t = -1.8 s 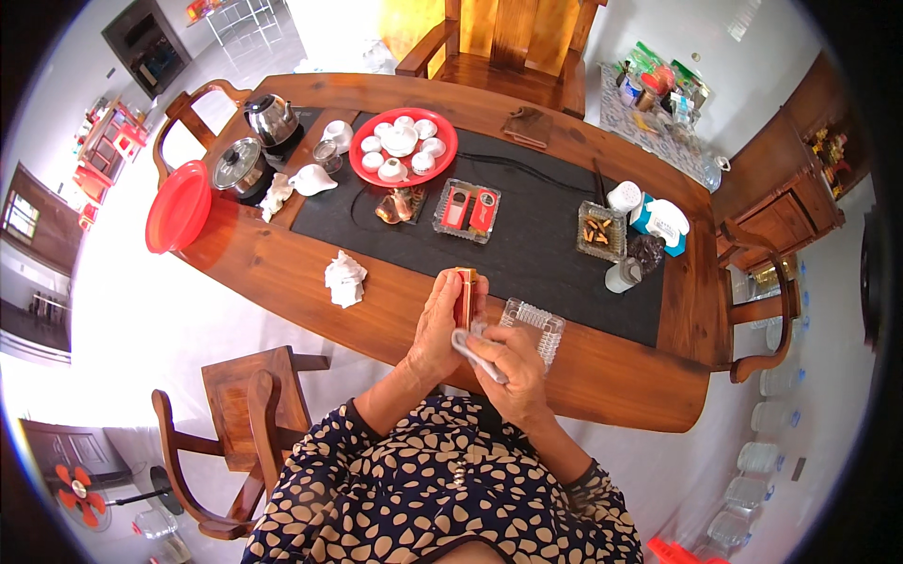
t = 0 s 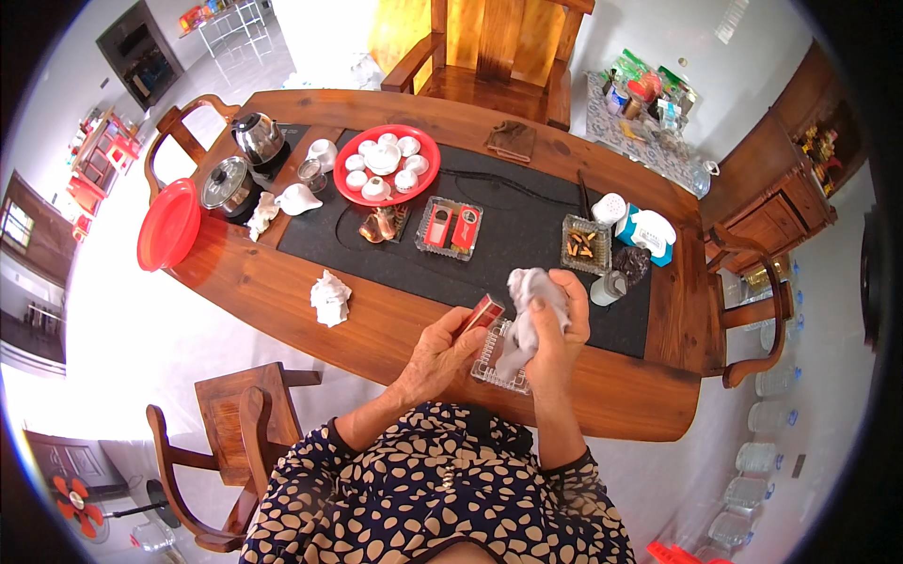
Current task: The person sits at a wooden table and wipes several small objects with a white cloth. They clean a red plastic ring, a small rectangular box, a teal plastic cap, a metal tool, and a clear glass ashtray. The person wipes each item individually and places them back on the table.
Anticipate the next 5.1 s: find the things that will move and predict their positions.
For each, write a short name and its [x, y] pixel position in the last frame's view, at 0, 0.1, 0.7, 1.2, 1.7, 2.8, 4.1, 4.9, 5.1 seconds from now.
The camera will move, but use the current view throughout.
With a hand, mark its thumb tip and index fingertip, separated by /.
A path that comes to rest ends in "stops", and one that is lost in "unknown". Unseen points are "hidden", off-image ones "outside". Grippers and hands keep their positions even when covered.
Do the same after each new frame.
white cloth: [528, 316] [506, 310] [515, 321] [503, 339] [485, 347] [444, 337] [487, 342] [503, 339] [517, 343]
small red rectangular lighter: [481, 316] [475, 323] [470, 323] [469, 335] [458, 330] [451, 308] [428, 270] [440, 219] [438, 221]
left hand: [484, 329]/[491, 321] [483, 322]/[491, 315] [477, 333]/[464, 321] [472, 346]/[468, 329] [454, 338]/[463, 335] [435, 315]/[462, 318] [426, 253]/[426, 258] [448, 223]/[437, 203] [459, 270]/[454, 242]
right hand: [536, 301]/[548, 273] [504, 317]/[512, 285] [516, 308]/[519, 287] [502, 312]/[496, 300] [494, 306]/[485, 293] [446, 353]/[443, 324] [483, 322]/[482, 311] [505, 319]/[505, 309] [523, 319]/[524, 313]

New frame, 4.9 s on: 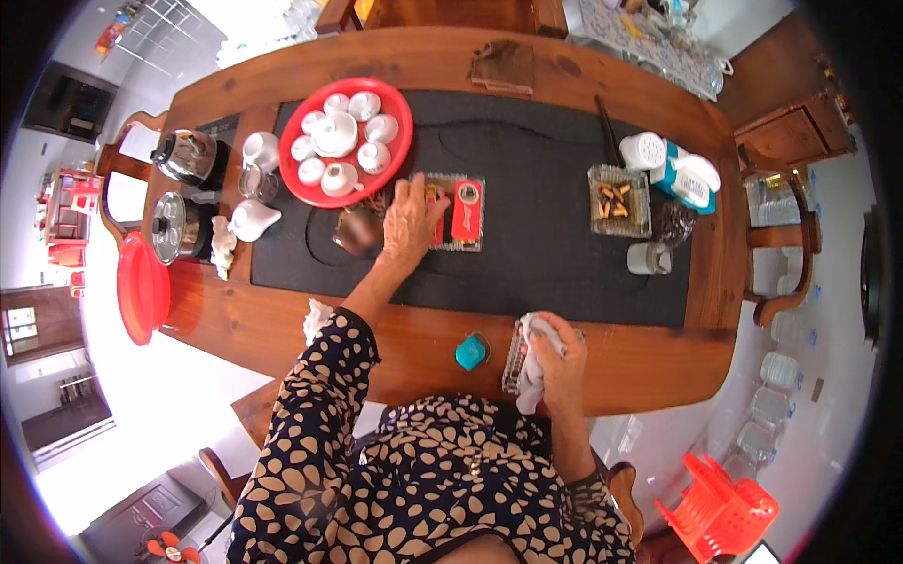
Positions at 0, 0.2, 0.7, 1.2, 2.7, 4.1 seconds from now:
white cloth: [535, 358] [552, 358] [565, 374] [540, 375] [515, 360] [517, 368]
teal plastic cap: [470, 352] [470, 352] [469, 346] [479, 361] [483, 395] [496, 406]
left hand: [442, 202]/[422, 178] [469, 270]/[456, 236] [475, 358]/[459, 332] [486, 363]/[490, 334] [474, 385]/[504, 343] [477, 374]/[490, 366]
right hand: [535, 334]/[533, 318] [557, 329]/[555, 316] [570, 348]/[568, 332] [535, 357]/[536, 333] [512, 362]/[518, 342] [512, 365]/[512, 350]

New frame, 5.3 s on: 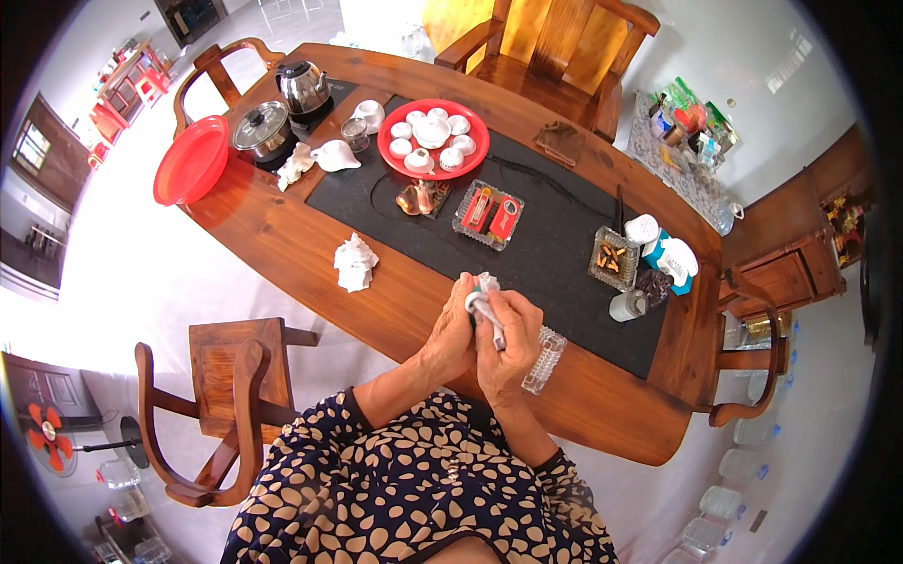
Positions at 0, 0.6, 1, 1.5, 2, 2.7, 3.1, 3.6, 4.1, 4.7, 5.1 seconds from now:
white cloth: [485, 303] [496, 290] [484, 300] [483, 315] [494, 293] [477, 316] [450, 336] [491, 286] [471, 275] [486, 283] [489, 273]
teal plastic cap: [473, 300] [480, 310] [470, 312] [461, 288] [470, 291] [456, 285] [454, 268] [464, 268] [459, 272] [468, 257] [470, 256]
left hand: [461, 275]/[489, 290] [471, 267]/[495, 274] [462, 265]/[481, 274] [444, 261]/[464, 268] [460, 271]/[472, 275] [458, 260]/[456, 274] [439, 239]/[451, 260] [469, 271]/[472, 259] [478, 287]/[482, 262] [463, 254]/[473, 255] [460, 248]/[478, 246]
right hand: [484, 312]/[493, 298] [494, 301]/[507, 272] [479, 311]/[489, 281] [485, 324]/[483, 300] [491, 304]/[497, 279] [475, 290]/[467, 282] [447, 305]/[440, 304] [490, 264]/[492, 252] [481, 290]/[479, 255] [481, 285]/[492, 267] [491, 292]/[499, 259]

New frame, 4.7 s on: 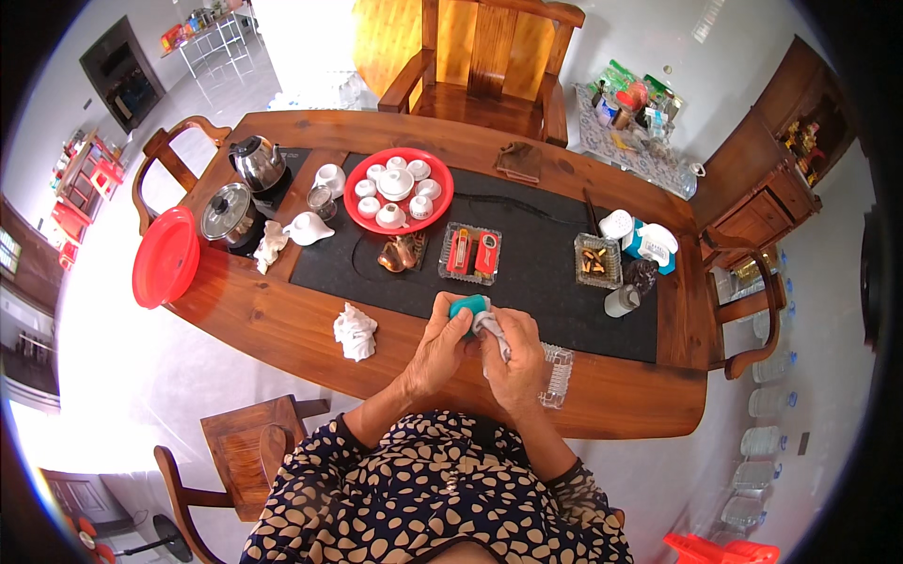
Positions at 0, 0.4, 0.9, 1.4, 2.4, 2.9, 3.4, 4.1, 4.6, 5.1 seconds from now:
white cloth: [491, 329] [492, 319] [468, 354] [474, 343] [476, 312] [475, 310] [464, 348] [476, 387] [497, 379] [509, 370]
teal plastic cap: [468, 309] [470, 306] [470, 313] [467, 320] [460, 328] [460, 325] [455, 313] [467, 336] [465, 351] [474, 278]
left hand: [464, 308]/[473, 305] [459, 302]/[474, 295] [455, 309]/[470, 301] [449, 305]/[476, 310] [445, 299]/[477, 305] [446, 293]/[477, 298] [431, 284]/[466, 300] [444, 310]/[480, 319] [453, 344]/[462, 348] [468, 279]/[464, 277]
right hand: [486, 331]/[493, 312] [497, 335]/[500, 305] [475, 366]/[466, 343] [474, 351]/[481, 327] [477, 326]/[481, 301] [475, 320]/[484, 299] [465, 359]/[467, 336] [466, 356]/[464, 352] [478, 370]/[483, 372] [497, 350]/[495, 354]

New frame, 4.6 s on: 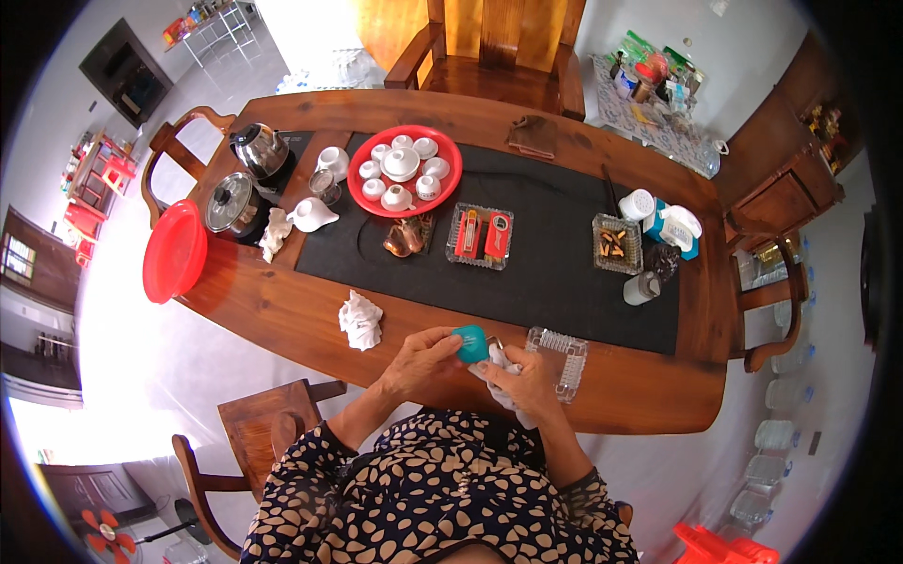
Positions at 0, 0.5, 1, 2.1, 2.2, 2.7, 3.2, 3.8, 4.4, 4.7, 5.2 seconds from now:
white cloth: [502, 375] [518, 363] [517, 352] [583, 389] [588, 390] [594, 407] [560, 374] [559, 398] [551, 384] [538, 393] [538, 351]
teal plastic cap: [470, 344] [483, 264] [485, 233] stops
thin curved metal tool: hidden [491, 351] [491, 351] [491, 351] [491, 351] [491, 353] [529, 360] [526, 385] [532, 381] [535, 347] [519, 356]
left hand: [458, 336]/[468, 339] [477, 264]/[473, 262] [483, 242]/[470, 241] [484, 271]/[486, 244] [490, 284]/[494, 261] [484, 346]/[489, 339] [535, 369]/[538, 369] [535, 393]/[537, 394] [529, 395]/[528, 386] [525, 385]/[530, 379] [519, 376]/[522, 370]
right hand: [483, 365]/[488, 367] [505, 341]/[504, 345] [509, 333]/[506, 339] [590, 366]/[585, 362] [599, 367]/[593, 363] [608, 382]/[600, 378] [555, 362]/[551, 345] [548, 391]/[538, 369] [566, 345]/[553, 337] [544, 386]/[543, 368] [537, 341]/[542, 330]

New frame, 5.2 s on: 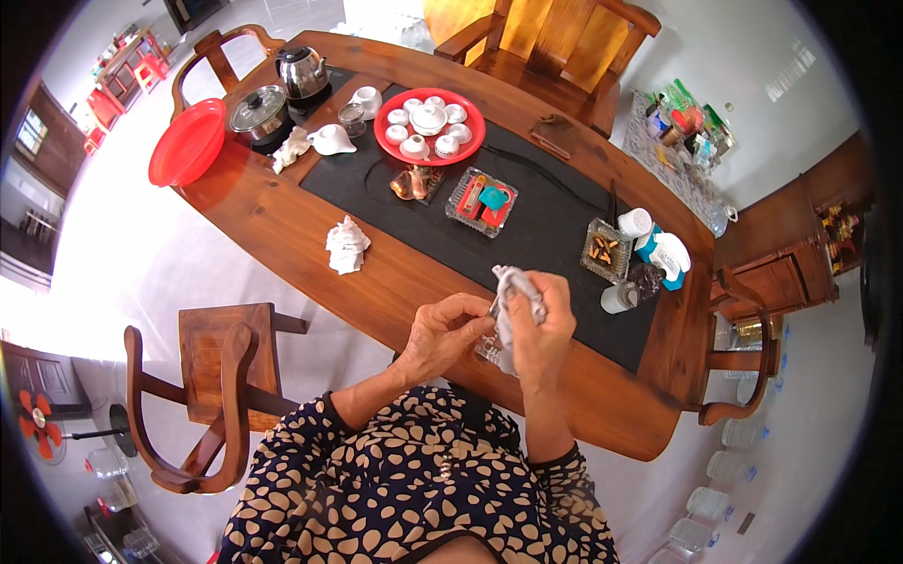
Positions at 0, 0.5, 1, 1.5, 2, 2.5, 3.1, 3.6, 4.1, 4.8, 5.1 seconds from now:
white cloth: [514, 300] [513, 288] [515, 310] [519, 316] [507, 302] [517, 310] [500, 317] [486, 309] [507, 327] [495, 303] [486, 305]
thin curved metal tool: [492, 307] [492, 291] [494, 286] [503, 279] [502, 262] [503, 271] [488, 287] [473, 278] [482, 296] [474, 303] hidden
left hand: [488, 323]/[493, 318] [487, 312]/[491, 306] [488, 314]/[493, 304] [491, 312]/[496, 305] [487, 300]/[493, 288] [484, 280]/[488, 283] [484, 269]/[483, 290] [465, 259]/[470, 272] [467, 292]/[483, 278] [478, 308]/[478, 330] [473, 311]/[484, 323]
right hand: [515, 291]/[522, 281] [507, 280]/[513, 272] [506, 289]/[504, 281] [511, 296]/[508, 288] [496, 297]/[499, 283] [503, 305]/[498, 292] [491, 324]/[485, 308] [485, 319]/[488, 288] [500, 326]/[492, 317] [490, 305]/[498, 281] [491, 303]/[493, 283]

